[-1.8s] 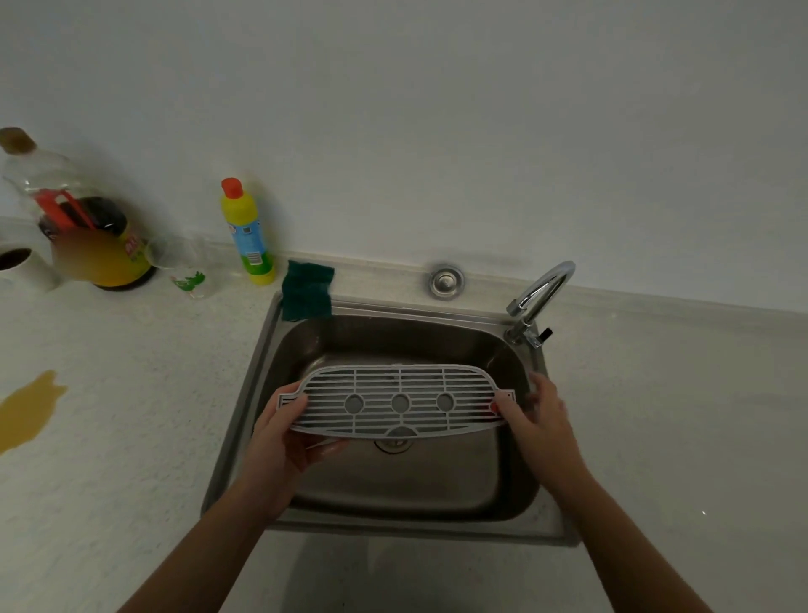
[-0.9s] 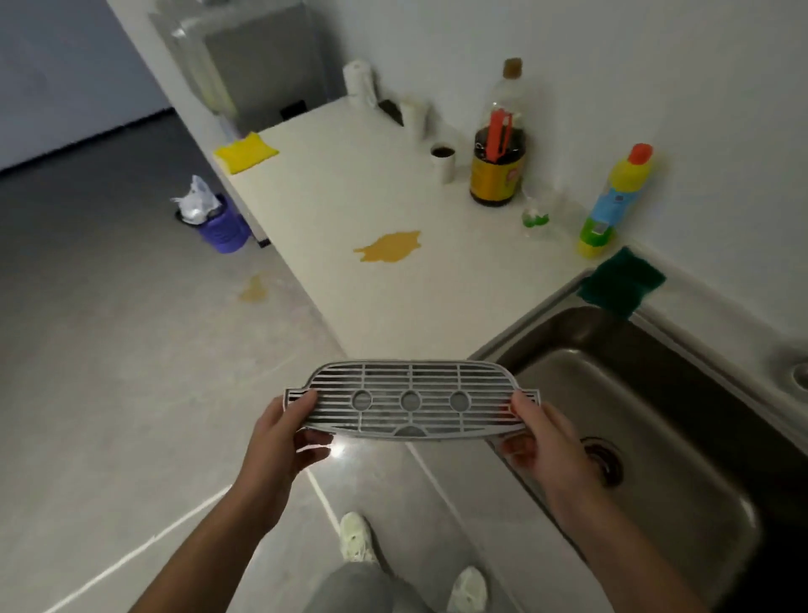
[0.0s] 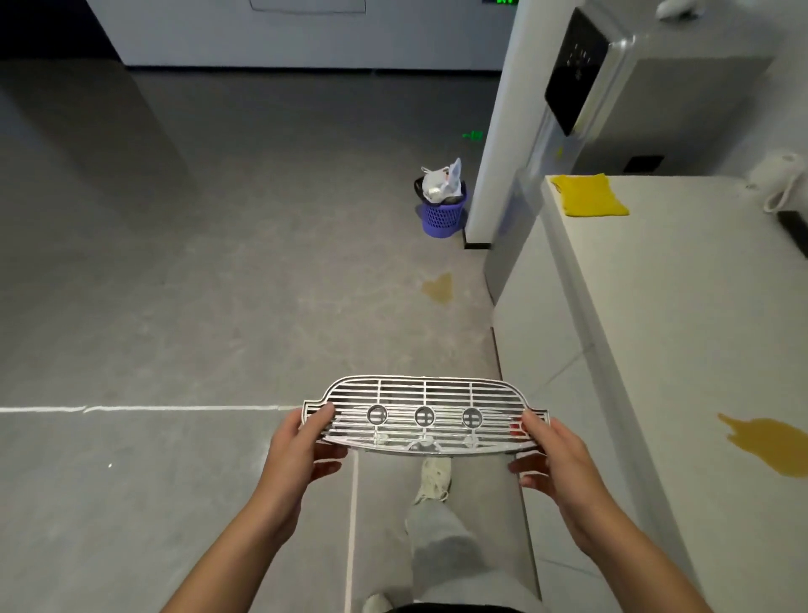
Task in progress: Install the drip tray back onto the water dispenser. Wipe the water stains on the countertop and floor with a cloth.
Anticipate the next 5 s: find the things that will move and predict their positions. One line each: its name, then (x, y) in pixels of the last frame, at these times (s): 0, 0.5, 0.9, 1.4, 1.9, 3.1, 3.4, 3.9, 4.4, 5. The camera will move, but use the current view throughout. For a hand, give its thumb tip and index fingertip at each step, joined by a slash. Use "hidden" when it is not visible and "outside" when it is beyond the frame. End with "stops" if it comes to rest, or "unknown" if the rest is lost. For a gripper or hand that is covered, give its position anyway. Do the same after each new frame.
gray slotted drip tray: (424, 415) (406, 244) (407, 170) (451, 123) (494, 118) (536, 188) stops
yellow cloth: (588, 196) (588, 196) (588, 196) (588, 196) (588, 196) (588, 196) (588, 196) (588, 196) (588, 196) (577, 208)
left hand: (329, 408)/(340, 414) (339, 225)/(341, 239) (354, 137)/(355, 157) (416, 79)/(416, 95) (471, 79)/(474, 89) (525, 160)/(522, 163) (526, 159)/(524, 160) (529, 156)/(525, 158) (523, 123)/(524, 127) (566, 163)/(578, 166)
right hand: (526, 414)/(508, 422) (476, 235)/(464, 248) (457, 166)/(449, 181) (491, 133)/(480, 145) (525, 130)/(516, 137) (547, 203)/(546, 205) (547, 205)/(542, 208) (551, 200)/(549, 212) (570, 146)/(570, 148) (587, 202)/(577, 211)

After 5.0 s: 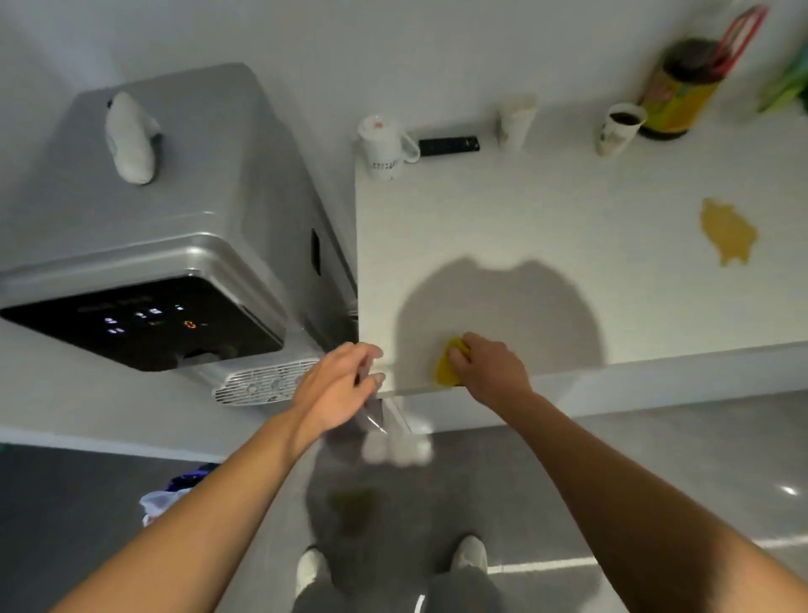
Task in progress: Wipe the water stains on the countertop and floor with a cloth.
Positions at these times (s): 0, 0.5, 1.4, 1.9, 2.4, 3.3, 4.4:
yellow cloth: (452, 361) (717, 333) (787, 219) (765, 229) (795, 272) (775, 275) (745, 275)
left hand: (381, 372)/(380, 352) (560, 289)/(538, 262) (659, 230)/(640, 203) (661, 226)/(642, 199) (664, 226)/(645, 200) (664, 226)/(645, 198) (642, 220)/(629, 203)
right hand: (454, 349)/(469, 364) (732, 289)/(721, 287) (804, 204)/outside (782, 224)/(789, 218) (798, 267)/(790, 259) (751, 260)/(760, 238) (753, 276)/(760, 256)

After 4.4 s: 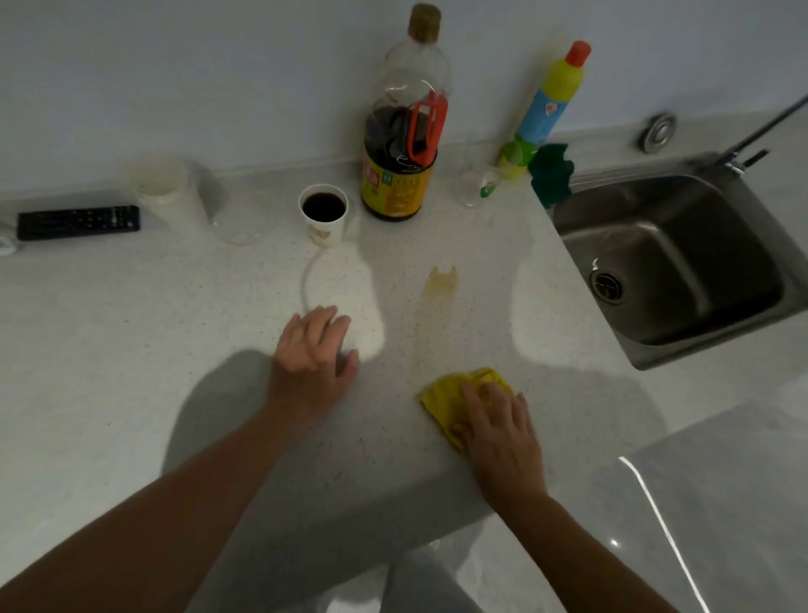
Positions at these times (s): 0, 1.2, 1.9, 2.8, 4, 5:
yellow cloth: (465, 403) (436, 385) (430, 314) (401, 373) (325, 479) outside
left hand: (348, 352)/(339, 322) (341, 355)/(337, 323) (336, 356)/(320, 310) (298, 344)/(295, 317) (187, 434)/(180, 387) outside
right hand: (459, 425)/(471, 390) (422, 422)/(425, 354) (403, 318)/(415, 280) (374, 395)/(379, 347) (287, 509)/(303, 438) outside

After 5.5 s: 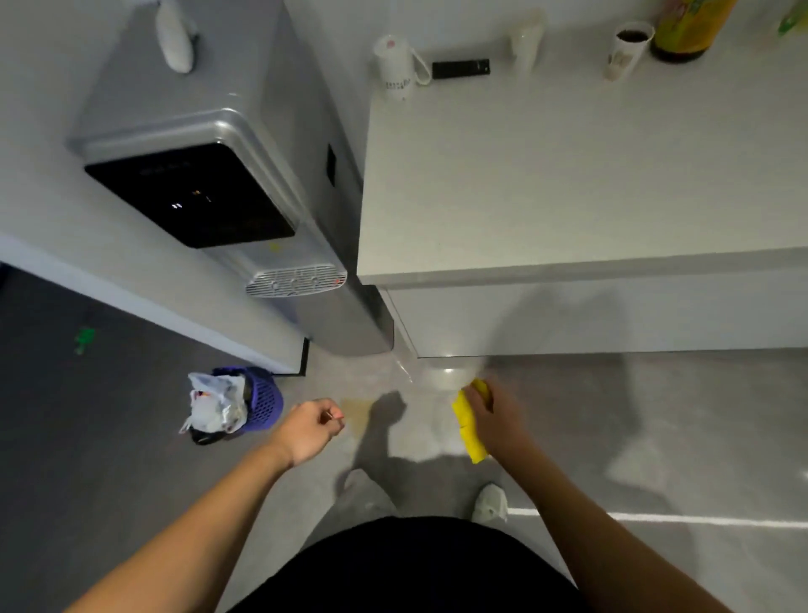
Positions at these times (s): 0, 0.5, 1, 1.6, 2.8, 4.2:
yellow cloth: (472, 421) (333, 461) (338, 460) (379, 441) (374, 443) (361, 433)
left hand: (337, 429)/(340, 430) (245, 452)/(247, 452) (288, 439)/(290, 440) (336, 432)/(329, 414) (335, 435)/(330, 413) (319, 446)/(305, 418)
right hand: (467, 391)/(477, 410) (327, 448)/(337, 454) (337, 459)/(338, 458) (376, 441)/(373, 422) (361, 461)/(375, 444) (354, 454)/(360, 431)

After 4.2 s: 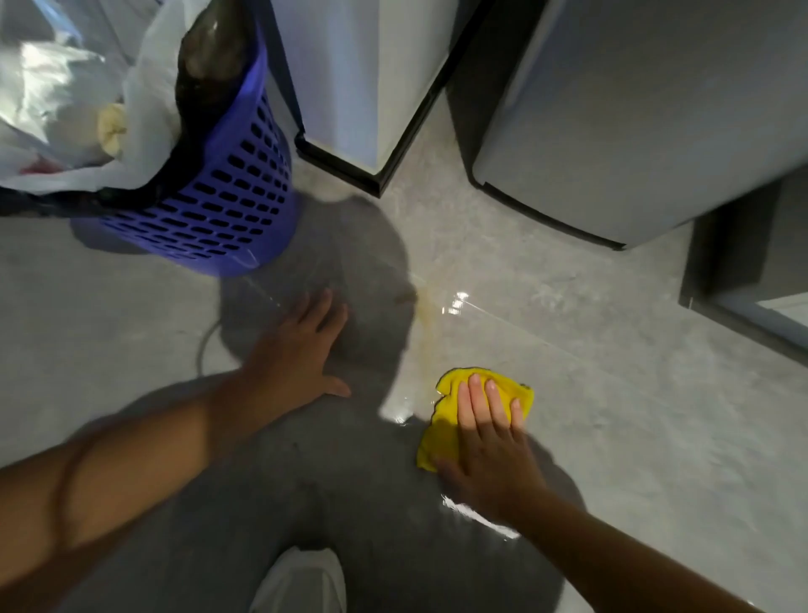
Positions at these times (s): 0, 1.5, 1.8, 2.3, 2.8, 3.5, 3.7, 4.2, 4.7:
yellow cloth: (470, 415) (436, 433) (460, 313) (512, 487) (522, 286) (674, 402) (589, 294) (438, 484) (422, 336)
left hand: (354, 398)/(342, 301) (296, 406)/(311, 316) (300, 394)/(311, 315) (351, 405)/(374, 320) (369, 378)/(389, 304) (426, 388)/(446, 332) (395, 360)/(404, 313) (355, 378)/(359, 334) (303, 378)/(312, 349)
right hand: (436, 462)/(461, 405) (416, 482)/(425, 422) (420, 337)/(459, 294) (470, 526)/(502, 474) (481, 304)/(519, 265) (626, 394)/(682, 385) (546, 300)/(591, 276) (406, 534)/(430, 458) (381, 366)/(417, 314)

